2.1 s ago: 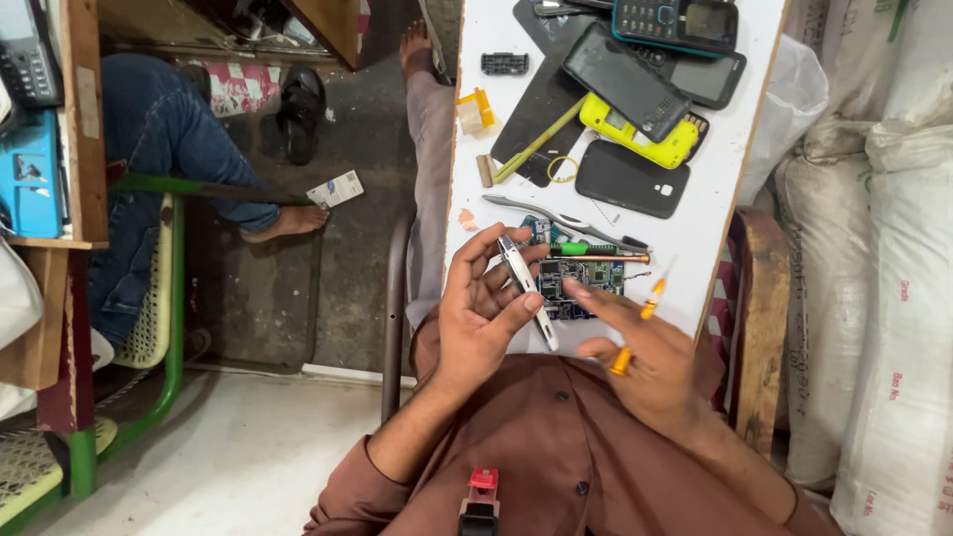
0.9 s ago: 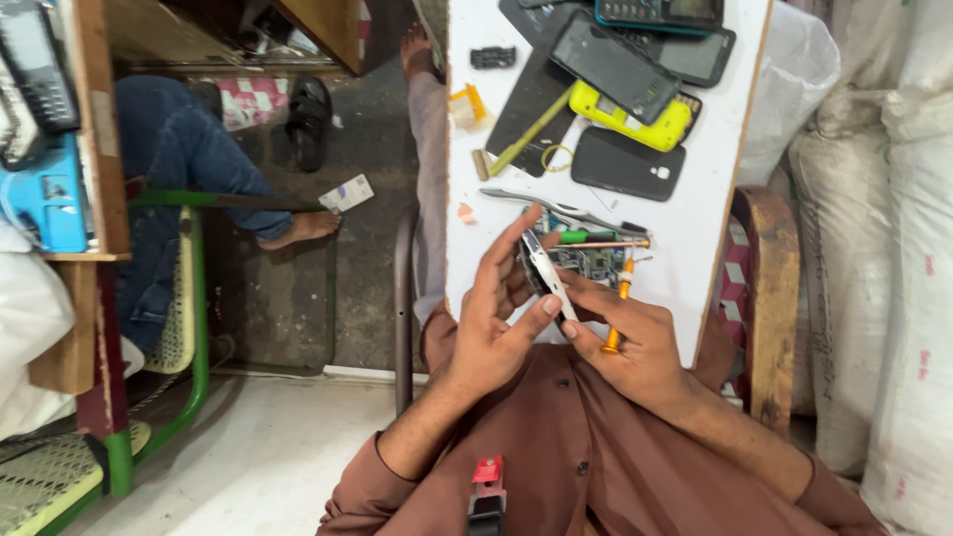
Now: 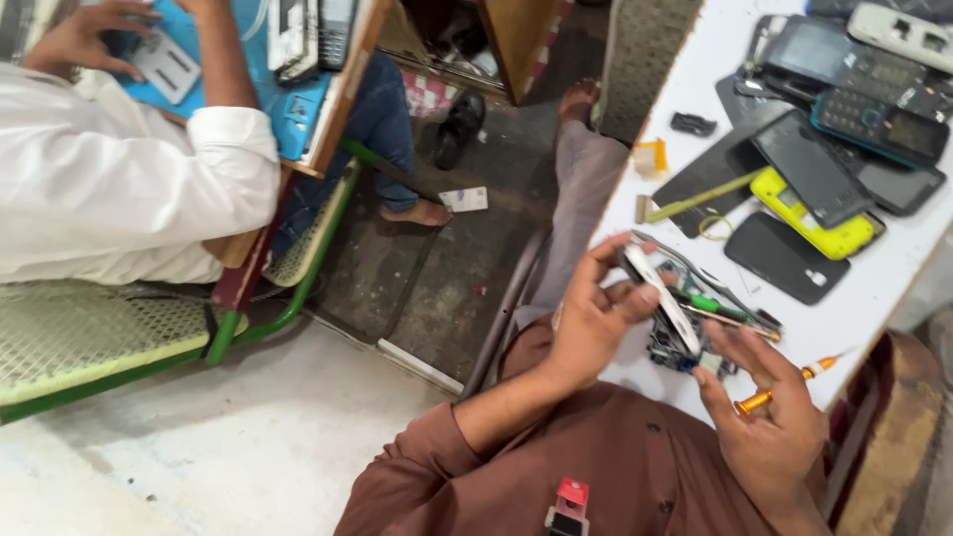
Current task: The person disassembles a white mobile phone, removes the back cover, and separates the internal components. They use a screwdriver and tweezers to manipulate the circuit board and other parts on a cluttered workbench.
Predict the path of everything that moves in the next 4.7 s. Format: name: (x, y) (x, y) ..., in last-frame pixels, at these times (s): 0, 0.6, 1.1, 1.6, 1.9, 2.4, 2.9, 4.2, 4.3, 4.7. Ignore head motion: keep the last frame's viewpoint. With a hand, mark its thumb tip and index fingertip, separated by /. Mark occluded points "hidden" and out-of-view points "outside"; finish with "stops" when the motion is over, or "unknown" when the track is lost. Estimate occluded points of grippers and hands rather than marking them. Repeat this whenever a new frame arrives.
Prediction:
white phone housing frame: (663, 299) (640, 267) (641, 277) (647, 281) (641, 276) (639, 273) (632, 268) (650, 281) (652, 283) (656, 290)
dark metal phone display chassis: (654, 305) (632, 279) (634, 287) (639, 291) (634, 287) (632, 284) (624, 281) (647, 293) (649, 295) (651, 301)
orange precision screwdriver: (789, 383) (749, 391) (749, 385) (735, 381) (722, 373) (716, 366) (737, 374) (732, 385) (741, 378) (770, 375)
left hand: (651, 292)/(629, 235) (625, 263)/(599, 221) (623, 265)/(605, 229) (632, 271)/(613, 236) (623, 265)/(604, 234) (621, 265)/(601, 234) (604, 255)/(603, 229) (618, 276)/(614, 241) stops
right hand: (702, 368)/(741, 324) (767, 420)/(730, 353) (762, 389)/(734, 356) (720, 369)/(728, 346) (701, 367)/(718, 343) (691, 361)/(711, 338) (729, 371)/(731, 350) (717, 367)/(721, 345) (722, 358)/(728, 337) (767, 353)/(752, 346)

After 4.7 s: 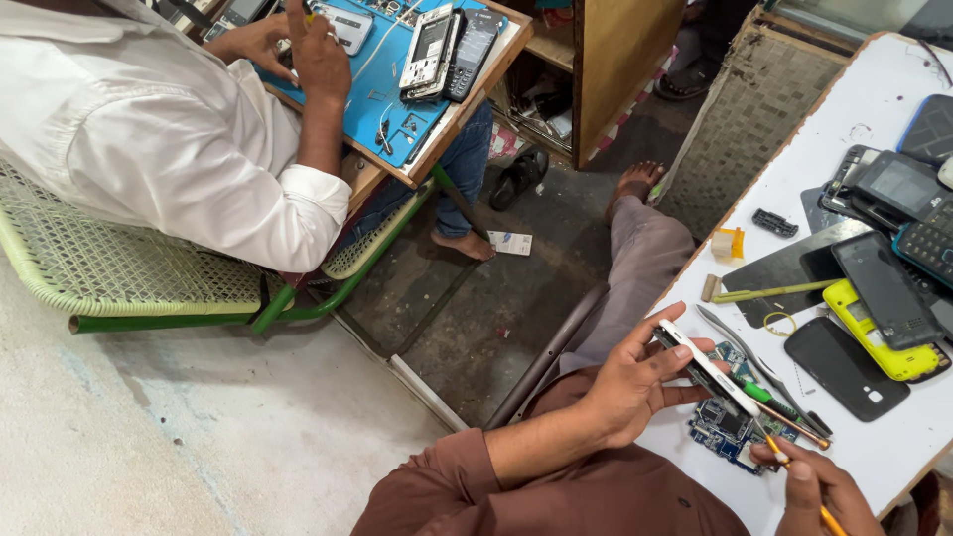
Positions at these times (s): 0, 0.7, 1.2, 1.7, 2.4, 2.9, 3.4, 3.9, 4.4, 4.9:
white phone housing frame: (709, 368) (708, 376) (741, 411) (750, 413) outside (900, 486) (880, 475) (881, 473) (868, 470) (868, 470)
teal phone circuit board: hidden (719, 383) (749, 423) (757, 421) (719, 397) (690, 386) (697, 399) (703, 403) (701, 389) (722, 406)
orange precision screwdriver: (798, 482) (849, 505) (816, 462) (837, 472) outside outside (948, 535) outside outside (825, 475)
left hand: (681, 345)/(678, 308) (695, 361)/(694, 310) (731, 436)/(745, 344) (727, 433)/(727, 339) (703, 404)/(714, 333) (672, 389)/(691, 328) (680, 403)/(708, 345) (689, 407)/(713, 348) (684, 388)/(711, 333) (687, 431)/(733, 358)
right hand: (800, 459)/(783, 449) (833, 500)/(823, 463) (721, 471)/(777, 418) (734, 466)/(794, 430) outside/(938, 504) (915, 519)/(878, 505) (877, 493)/(890, 483) (882, 498)/(923, 485) (856, 512)/(932, 509) (702, 464)/(771, 425)

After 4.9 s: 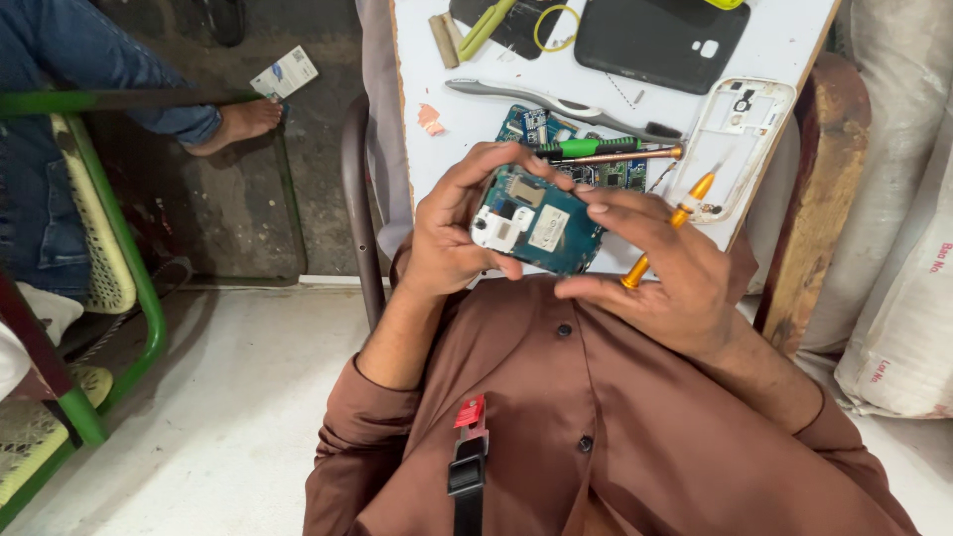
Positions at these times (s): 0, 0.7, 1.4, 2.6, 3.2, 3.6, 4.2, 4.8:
teal phone circuit board: (538, 220) (549, 212) (552, 220) (580, 217) (574, 239) (580, 242) (572, 236) (567, 254)
dark metal phone display chassis: hidden hidden hidden (549, 242) (557, 268) (555, 263) (510, 264) (493, 274)
orange precision screwdriver: (676, 220) (691, 219) (686, 219) (681, 199) (681, 196) (689, 211) (711, 232) (730, 294)
left hand: (517, 281)/(516, 149) (534, 276)/(522, 152) (541, 276)/(521, 152) (546, 245)/(503, 213) (542, 289)/(502, 249) (531, 264)/(500, 231) (561, 279)/(544, 233) (549, 290)/(553, 257)
right hand: (557, 293)/(596, 206) (566, 260)/(608, 198) (576, 266)/(606, 218) (635, 264)/(630, 228) (676, 268)/(641, 246) (646, 295)/(631, 247) (603, 274)/(616, 235) (583, 302)/(609, 266)

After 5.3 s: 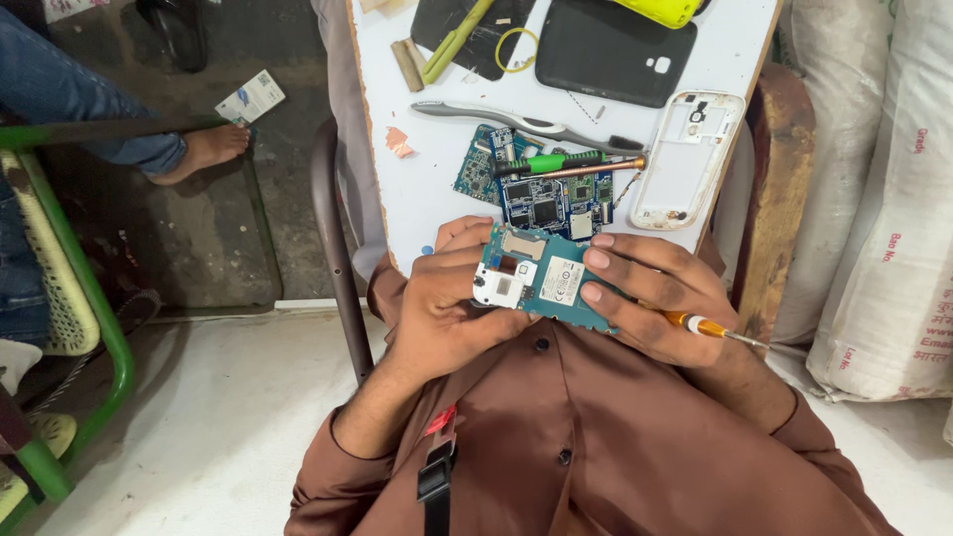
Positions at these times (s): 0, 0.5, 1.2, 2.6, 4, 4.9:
teal phone circuit board: (548, 277) (549, 292) (596, 241) (641, 242) (648, 192) (656, 169)
dark metal phone display chassis: hidden hidden (535, 297) (453, 249) (481, 267) (511, 250)
orange precision screwdriver: (703, 326) (701, 312) (692, 213) (763, 226) (754, 216) (751, 184)
left hand: (535, 316)/(536, 289) (540, 324)/(535, 296) (533, 367)/(521, 329) (476, 233)/(467, 150) (433, 206)/(470, 128) (467, 213)/(478, 158)
right hand: (583, 304)/(588, 284) (584, 309)/(597, 282) (677, 253)/(638, 239) (720, 275)/(684, 239) (712, 230)/(685, 186) (731, 204)/(685, 175)

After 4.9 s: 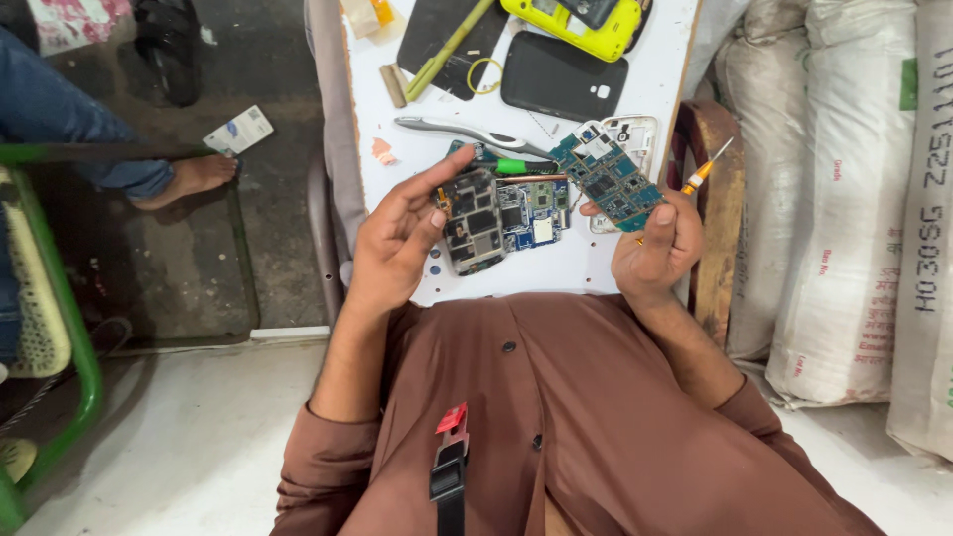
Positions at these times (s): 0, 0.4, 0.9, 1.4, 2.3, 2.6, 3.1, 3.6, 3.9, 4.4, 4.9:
teal phone circuit board: (608, 177) (632, 165) (631, 174) (646, 177) (569, 244) (564, 249) (540, 260) (491, 253) (484, 239) (472, 233) (453, 227)
dark metal phone display chassis: (472, 222) (476, 241) (489, 245) (490, 237) (477, 238) (473, 251) stops
orange precision screwdriver: (686, 189) (701, 178) (706, 185) (733, 184) (668, 211) (662, 211) (634, 216) (725, 153) (670, 175) (638, 176) (627, 170)
left hand: (443, 217)/(453, 167) (460, 220)/(465, 192) (477, 221)/(475, 201) (470, 214)/(466, 188) (458, 209)/(452, 198) (460, 225)/(454, 216) (476, 249)/(515, 233) (454, 243)/(468, 237) (447, 231)/(457, 224) (433, 232)/(457, 189) (412, 223)/(462, 199)
right hand: (670, 204)/(634, 183) (702, 188)/(662, 174) (695, 203)/(663, 191) (720, 210)/(683, 199) (604, 237)/(603, 207) (600, 238)/(597, 209) (588, 253)/(574, 221) (687, 191)/(704, 133) (662, 185)/(705, 128) (627, 190)/(655, 140) (628, 189)/(649, 147)

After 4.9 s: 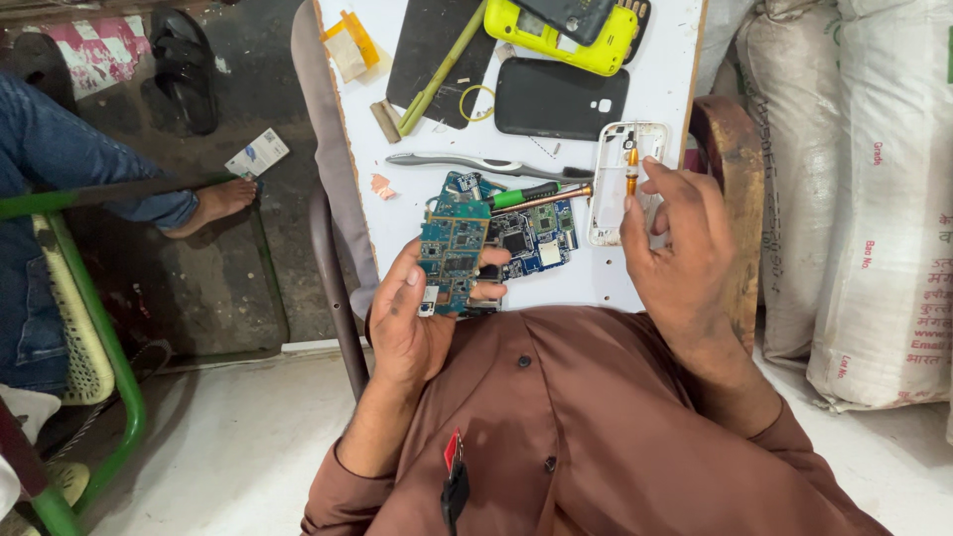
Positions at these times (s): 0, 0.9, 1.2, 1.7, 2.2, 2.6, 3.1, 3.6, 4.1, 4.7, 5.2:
teal phone circuit board: (453, 259) (402, 263) (404, 256) (457, 251) (566, 224) (606, 215) (596, 220) (593, 229) (606, 245) (625, 242) (600, 236)
grey and white toothbrush: (490, 164) (486, 148) (703, 173) (695, 240) (644, 256) (645, 244) (666, 226) (676, 211) (679, 209) (690, 213) (687, 222)
left hand: (410, 261)/(461, 228) (363, 283)/(397, 247) (362, 272)/(394, 232) (422, 278)/(455, 221) (529, 244)/(542, 146) (534, 230)/(587, 183) (543, 233)/(592, 184) (539, 229)/(588, 168) (564, 238)/(595, 170) (587, 241)/(600, 164) (586, 235)/(595, 176)
right hand: (631, 203)/(648, 161) (526, 193)/(489, 168) (691, 222)/(690, 181) (663, 244)/(684, 220) (622, 273)/(635, 242) (618, 247)/(634, 210) (628, 238)/(652, 223) (626, 226)/(650, 207) (632, 220)/(651, 200) (649, 222)/(668, 203) (651, 237)/(671, 211)

